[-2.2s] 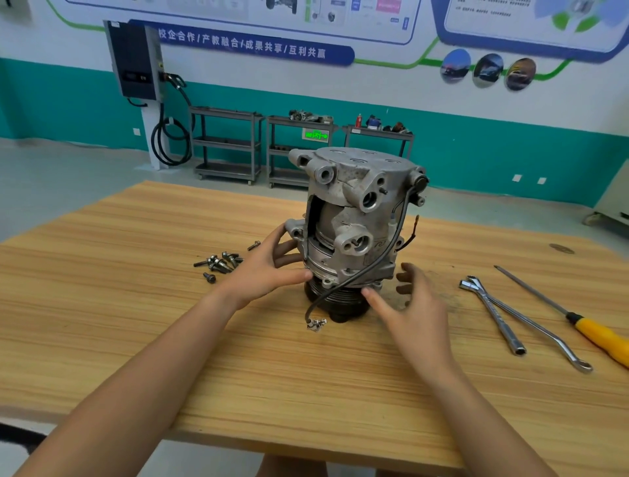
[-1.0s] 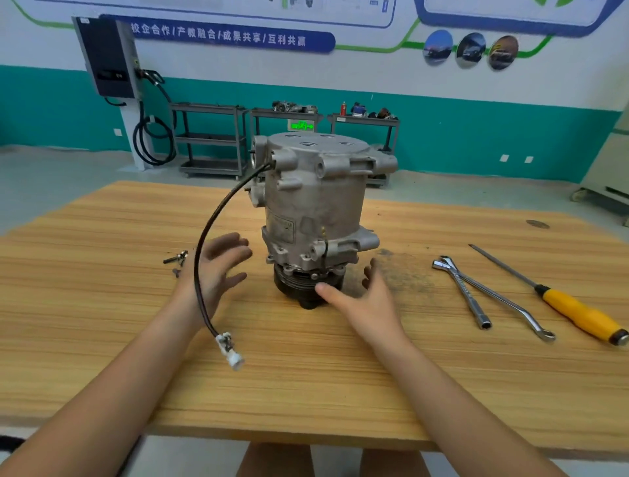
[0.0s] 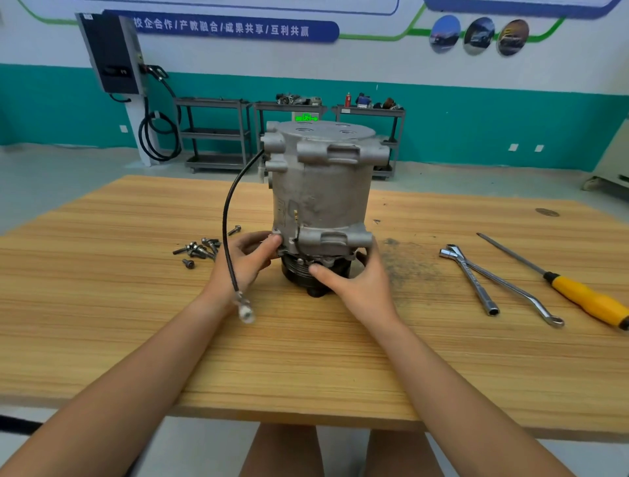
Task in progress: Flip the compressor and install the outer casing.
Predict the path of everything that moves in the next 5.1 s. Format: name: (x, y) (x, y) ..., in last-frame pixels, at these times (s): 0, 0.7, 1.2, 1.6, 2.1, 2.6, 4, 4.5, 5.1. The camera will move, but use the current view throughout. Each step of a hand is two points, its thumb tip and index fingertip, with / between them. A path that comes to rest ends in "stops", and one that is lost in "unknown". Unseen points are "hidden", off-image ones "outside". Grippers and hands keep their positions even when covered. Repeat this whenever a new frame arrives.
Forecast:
left hand: (280, 235)/(277, 230) (278, 242)/(283, 254) (261, 219)/(253, 221) (337, 252)/(256, 191) (336, 253)/(269, 194) (282, 228)/(282, 214) (258, 207)/(278, 215) (260, 204)/(279, 213) (272, 181)/(285, 213)
right hand: (307, 267)/(347, 230) (346, 260)/(341, 264) (330, 264)/(340, 264) (304, 259)/(350, 226) (302, 259)/(348, 222) (313, 269)/(341, 236) (314, 269)/(351, 219) (343, 219)/(357, 215) (298, 290)/(360, 235)

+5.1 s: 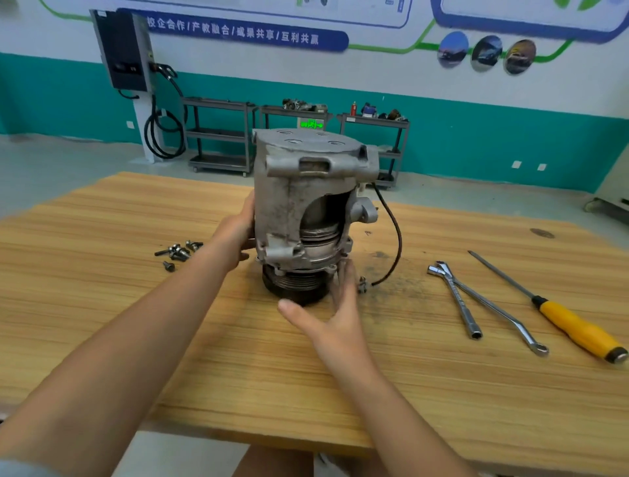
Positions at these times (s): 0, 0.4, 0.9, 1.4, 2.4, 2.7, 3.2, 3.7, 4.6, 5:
left hand: (258, 187)/(271, 220) (256, 240)/(266, 246) (272, 258)/(264, 245) (284, 261)/(259, 238) (302, 256)/(281, 242) (305, 264)/(279, 256) (303, 248)/(257, 255) (304, 253)/(248, 271) (296, 248)/(254, 266) (289, 251)/(258, 264)
right hand: (271, 302)/(342, 248) (307, 278)/(348, 237) (300, 275)/(332, 234) (301, 274)/(333, 233) (313, 266)/(327, 243) (318, 261)/(325, 233) (319, 261)/(334, 230) (318, 262)/(326, 236) (319, 265)/(324, 245) (320, 264)/(356, 235)

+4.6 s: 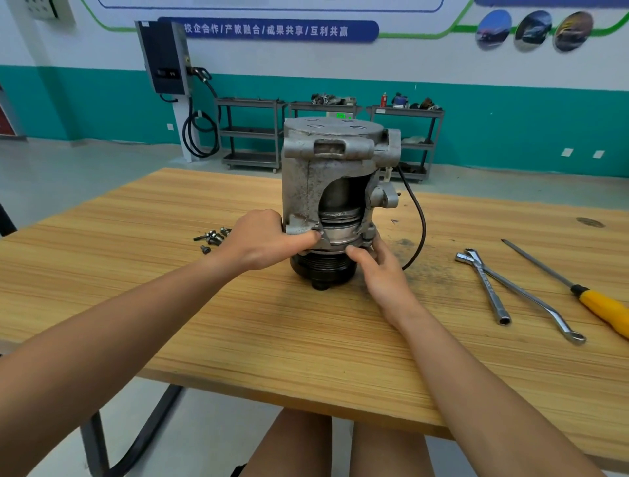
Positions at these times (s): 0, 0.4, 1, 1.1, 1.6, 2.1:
grey metal compressor: (331, 200) (331, 200) (337, 200) (337, 200) (335, 205) (338, 213)
left hand: (321, 231)/(281, 248) (314, 233)/(286, 247) (303, 254)/(294, 252) (301, 271)/(296, 243) (313, 262)/(276, 202) (320, 257)/(271, 184)
right hand: (343, 249)/(348, 229) (344, 248)/(381, 221) (355, 243)/(371, 218) (357, 241)/(370, 219) (330, 262)/(358, 215) (324, 266)/(353, 202)

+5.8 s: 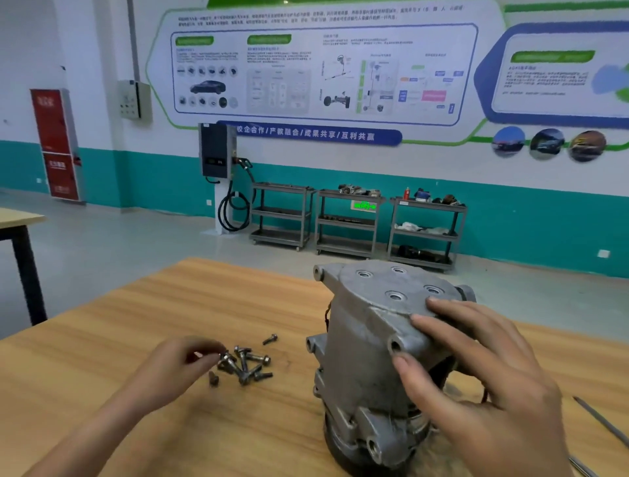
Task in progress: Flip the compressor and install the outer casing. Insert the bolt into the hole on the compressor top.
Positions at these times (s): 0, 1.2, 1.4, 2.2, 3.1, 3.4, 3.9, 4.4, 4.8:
long silver bolt: hidden (216, 369) (216, 369) hidden (282, 237) (405, 257) (403, 266) stops
long silver bolt: (258, 358) (258, 358) (258, 358) (258, 358) (258, 358) (258, 358) (258, 358) (260, 361) (280, 228)

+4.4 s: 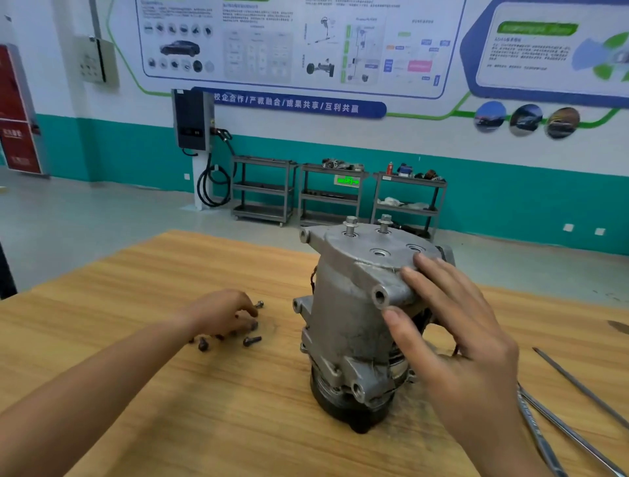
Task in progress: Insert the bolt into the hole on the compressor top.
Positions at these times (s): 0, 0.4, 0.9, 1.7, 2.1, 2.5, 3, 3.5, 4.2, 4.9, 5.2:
long silver bolt: (248, 325) (267, 186) (390, 244) (385, 241) stops
long silver bolt: (231, 324) (231, 324) (231, 324) (231, 324) (231, 324) (231, 324) (239, 327) (368, 150) (435, 239) (426, 238) (421, 235)
left hand: (252, 324)/(257, 313) (263, 179)/(266, 165) (407, 221)/(424, 203) (396, 220)/(410, 207) (387, 226)/(397, 221) (243, 251)/(248, 249) (237, 311)/(241, 311) (357, 127)/(365, 115) (445, 211)/(450, 208) (444, 215)/(439, 212) (439, 213)/(440, 211)
right hand: (389, 312)/(408, 259) (413, 275)/(412, 240) (439, 247)/(433, 255) (439, 255)/(432, 259) (436, 261)/(432, 260) (434, 265)/(435, 259) (435, 271)/(435, 261) (419, 302)/(426, 258) (421, 306)/(414, 266) stops

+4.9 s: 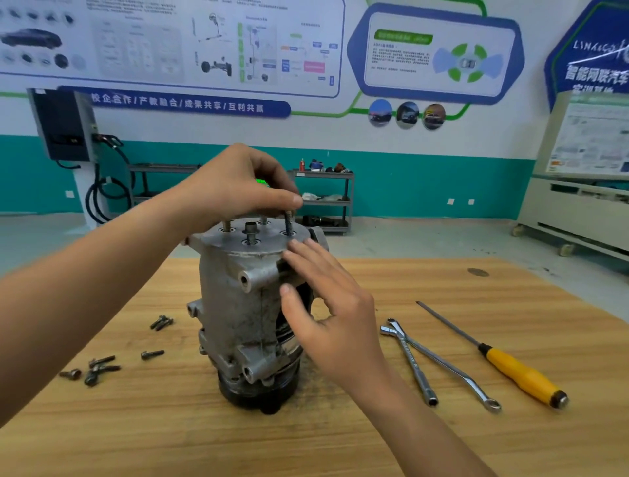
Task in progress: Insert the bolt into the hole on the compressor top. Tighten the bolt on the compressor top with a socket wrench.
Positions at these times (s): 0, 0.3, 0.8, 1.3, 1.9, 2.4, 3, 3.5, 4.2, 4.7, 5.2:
L-shaped socket wrench: (412, 362) (412, 362) (412, 362) (401, 352) (239, 134) (240, 140) (236, 132) (235, 145) (237, 149) (224, 144) (229, 148)
left hand: (305, 199)/(298, 197) (302, 198)/(301, 196) (307, 193)/(318, 208) (261, 206)/(280, 188) (257, 70)/(259, 62) (248, 56)/(269, 70) (256, 78)/(270, 61) (255, 106)/(261, 103) (272, 128)/(268, 105) (267, 126)/(259, 115) (267, 131)/(262, 119)
right hand: (287, 281)/(283, 246) (286, 280)/(282, 245) (301, 281)/(292, 252) (390, 347)/(407, 350) (236, 135)/(246, 137) (233, 147)/(241, 162) (234, 171)/(219, 165) (237, 163)/(225, 156) (225, 168)/(240, 167) (227, 191)/(219, 189) (239, 200)/(234, 187)

